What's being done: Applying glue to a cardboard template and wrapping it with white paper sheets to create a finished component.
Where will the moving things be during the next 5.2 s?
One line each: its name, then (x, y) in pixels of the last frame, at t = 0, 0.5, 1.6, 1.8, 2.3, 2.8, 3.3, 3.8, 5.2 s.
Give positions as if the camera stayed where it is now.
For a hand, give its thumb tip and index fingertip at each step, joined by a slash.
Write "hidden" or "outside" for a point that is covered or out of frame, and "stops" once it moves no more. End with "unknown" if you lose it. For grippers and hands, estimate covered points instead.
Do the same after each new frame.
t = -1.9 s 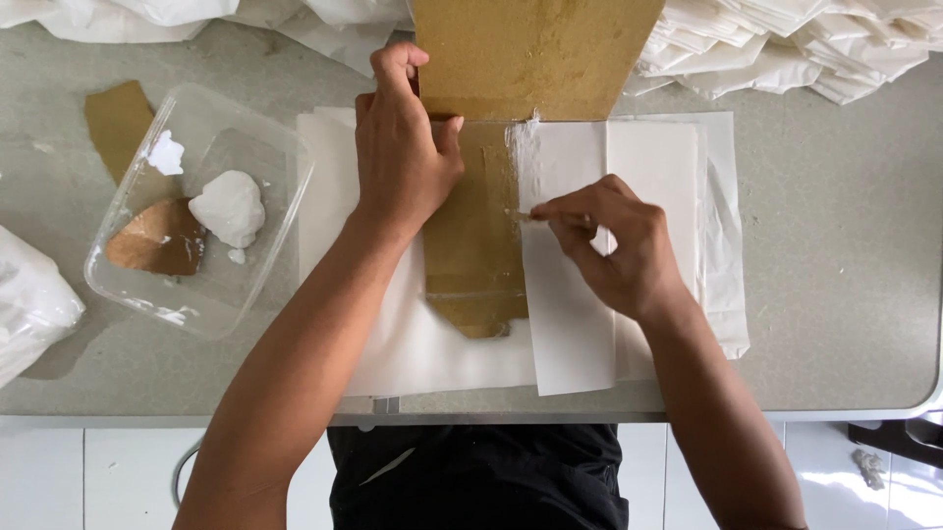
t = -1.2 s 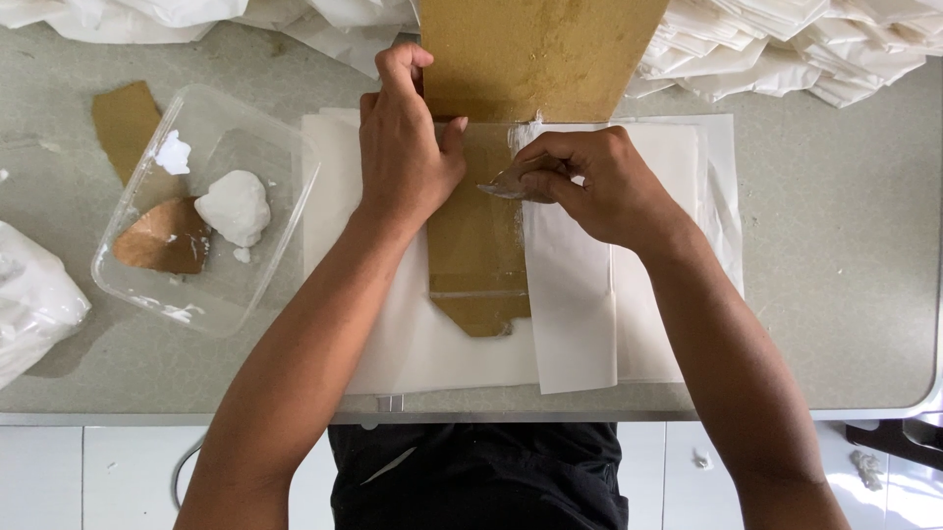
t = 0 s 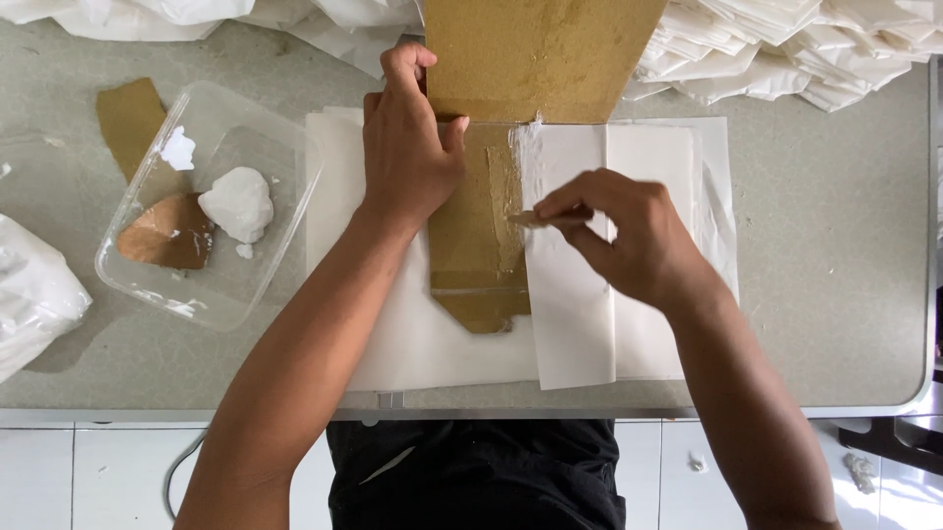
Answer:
small brown cardboard glue spreader: (539, 219) (550, 268) (586, 236) (549, 240) (533, 298) (524, 279) (568, 272) (587, 280) (563, 305)
right hand: (563, 220)/(541, 212) (568, 266)/(550, 268) (575, 240)/(581, 246) (575, 236)/(550, 233) (536, 286)/(531, 299) (540, 277)/(526, 277) (555, 269)/(565, 264) (571, 278)/(578, 267) (552, 304)/(558, 308)

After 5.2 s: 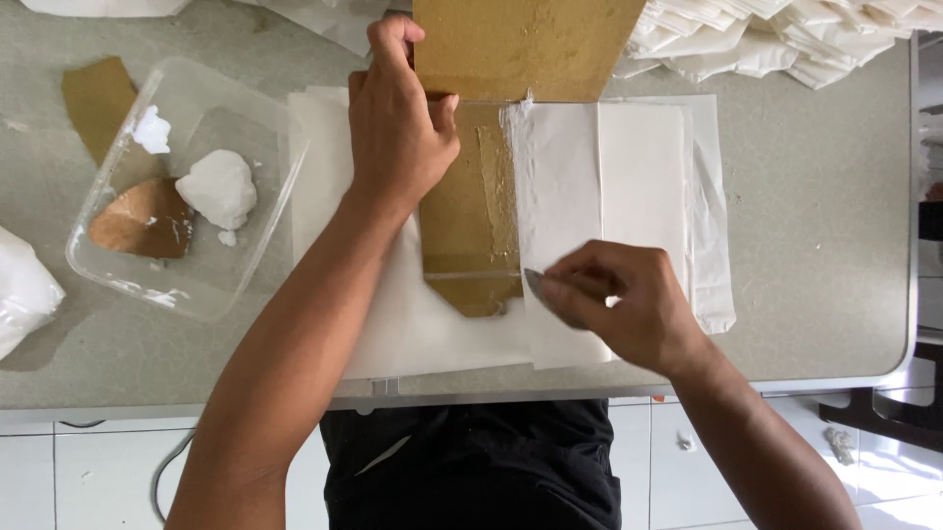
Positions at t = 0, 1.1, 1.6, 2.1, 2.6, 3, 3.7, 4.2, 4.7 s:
small brown cardboard glue spreader: (557, 286) (585, 259) (523, 285) (527, 282) (528, 340) (586, 335) (568, 290) (582, 282) (622, 279)
left hand: (446, 106)/(421, 46) (440, 104)/(419, 48) (444, 107)/(421, 46) (444, 106)/(425, 50) (451, 104)/(418, 43) (449, 101)/(432, 54) (571, 150)/(573, 143) (582, 150)/(611, 168) (547, 160)/(563, 162)
right hand: (546, 285)/(552, 289) (582, 246)/(589, 210) (535, 275)/(525, 288) (544, 282)/(526, 288) (531, 350)/(525, 357) (568, 343)/(559, 336) (565, 303)/(557, 286) (588, 283)/(585, 270) (600, 291)/(610, 308)

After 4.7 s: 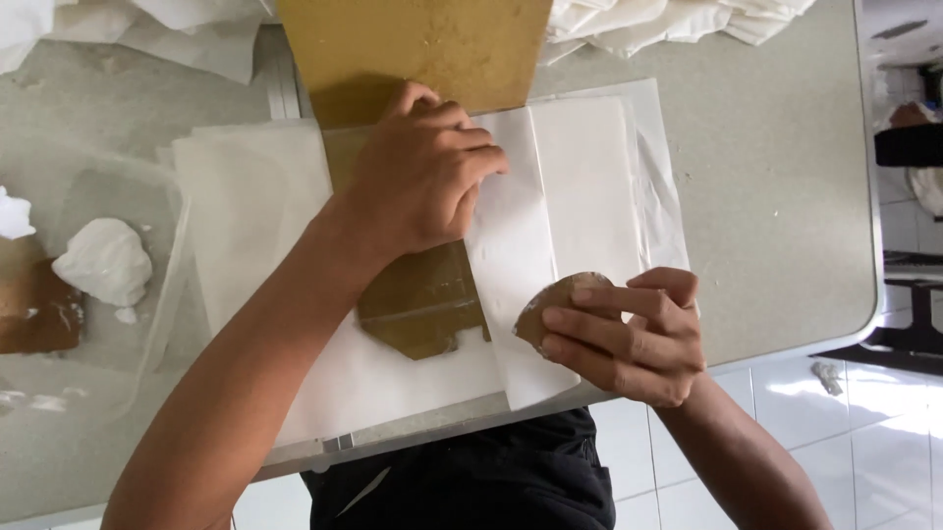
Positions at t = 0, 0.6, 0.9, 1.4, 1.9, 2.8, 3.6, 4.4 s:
small brown cardboard glue spreader: (560, 306) (519, 335) (524, 343) (464, 356) (457, 357) (471, 342) outside (368, 250)
left hand: (472, 174)/(492, 172) (508, 249)/(505, 172) (504, 250)/(507, 166) (486, 253)/(503, 176) (475, 227)/(493, 182) (494, 219)/(488, 183) (248, 116)/(280, 166) (337, 98)/(329, 148)
right hand: (540, 320)/(550, 343) (492, 344)/(514, 353) (492, 352)/(513, 358) (473, 355)/(461, 353) (475, 346)/(461, 357) (475, 345)/(452, 349) (30, 285)/outside (380, 251)/(408, 227)

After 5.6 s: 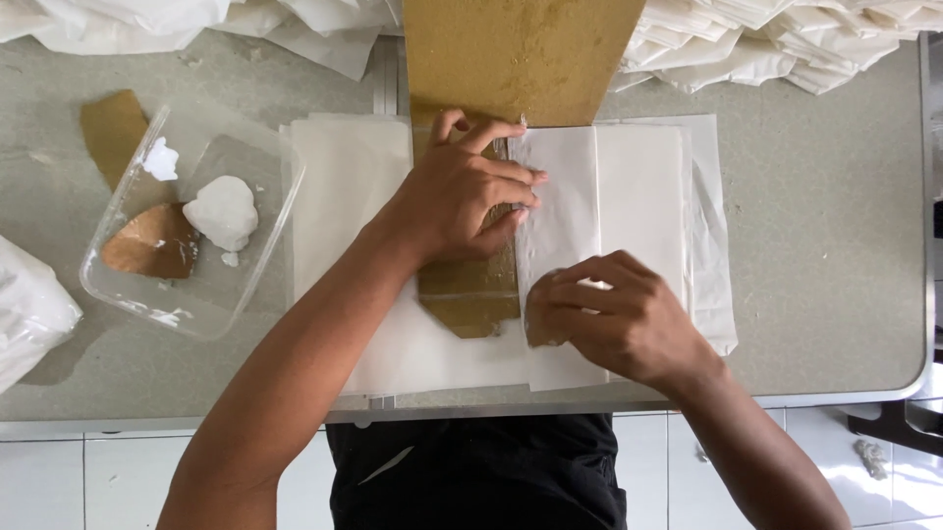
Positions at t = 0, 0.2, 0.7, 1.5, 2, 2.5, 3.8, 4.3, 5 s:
small brown cardboard glue spreader: (545, 311) (546, 364) (537, 338) (529, 368) (482, 282) (266, 201) (275, 206) stops
white paper sheet: (545, 250) (545, 250) (545, 250) (545, 250) (545, 250) (545, 250) (545, 250) (544, 270) (398, 287)
left hand: (518, 214)/(525, 210) (518, 217)/(527, 212) (532, 210)/(533, 208) (532, 211)/(533, 209) (519, 210)/(517, 216) (496, 180)/(493, 204) (399, 175)/(390, 119) (390, 168)/(385, 109) (407, 166)/(392, 120)
right hand: (554, 318)/(551, 330) (553, 348)/(547, 358) (551, 327)/(527, 356) (545, 364)/(523, 393) (480, 289)/(476, 286) (309, 158)/(276, 184) (562, 110)/(592, 106) stops

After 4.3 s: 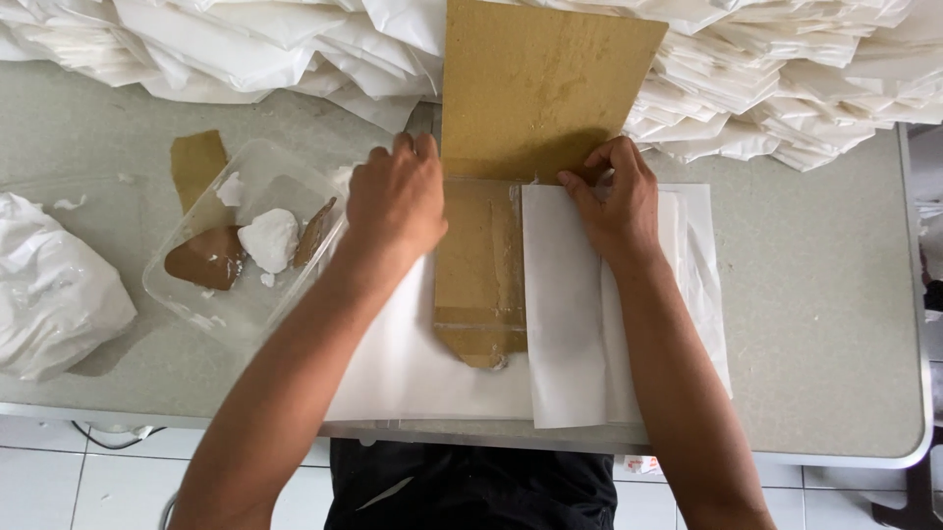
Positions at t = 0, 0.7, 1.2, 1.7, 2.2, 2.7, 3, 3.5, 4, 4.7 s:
white paper sheet: (545, 305) (413, 306) (505, 308) (487, 299) (499, 297) (520, 303) (521, 301) (522, 303) (521, 308) (522, 276)
left hand: (416, 207)/(416, 158) (431, 204)/(422, 167) (473, 214)/(497, 208) (490, 194)/(483, 205) (499, 179)/(494, 193) (510, 188)/(510, 196) (512, 197)/(512, 200) (495, 229)/(507, 213) (491, 239)/(521, 213) (512, 330)/(524, 333)
right hand: (565, 173)/(592, 167) (567, 174)/(592, 165) (568, 173)/(594, 162) (571, 227)/(571, 194) (552, 219)/(556, 186) (551, 219)/(557, 192) (552, 217)/(557, 191) (554, 218)/(556, 193) (566, 217)/(562, 198) (566, 218)/(566, 195)

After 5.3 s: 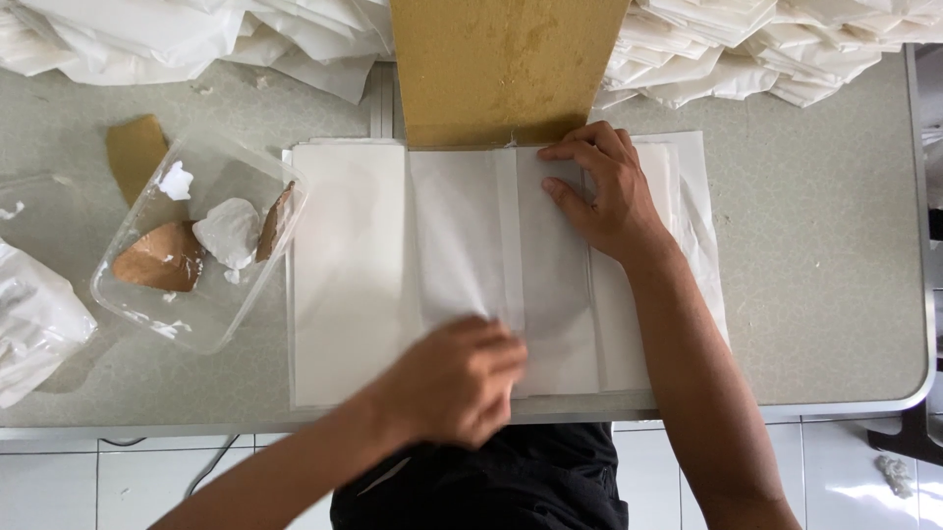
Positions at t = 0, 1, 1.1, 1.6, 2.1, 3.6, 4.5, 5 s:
white paper sheet: (504, 275) (520, 267) (512, 283) (509, 278) (524, 275) (525, 281) (530, 280) (506, 277)
left hand: (504, 386)/(498, 377) (521, 285)/(522, 215) (513, 245)/(514, 189) (511, 221)/(508, 186) (513, 274)/(505, 257) (530, 304)/(524, 246) (529, 316)/(509, 296) (541, 427)/(526, 351)
right hand: (550, 182)/(544, 157) (547, 172)/(547, 154) (543, 155)/(553, 152) (581, 91)/(554, 145) (577, 89)/(554, 147) (561, 101)/(550, 148) stops

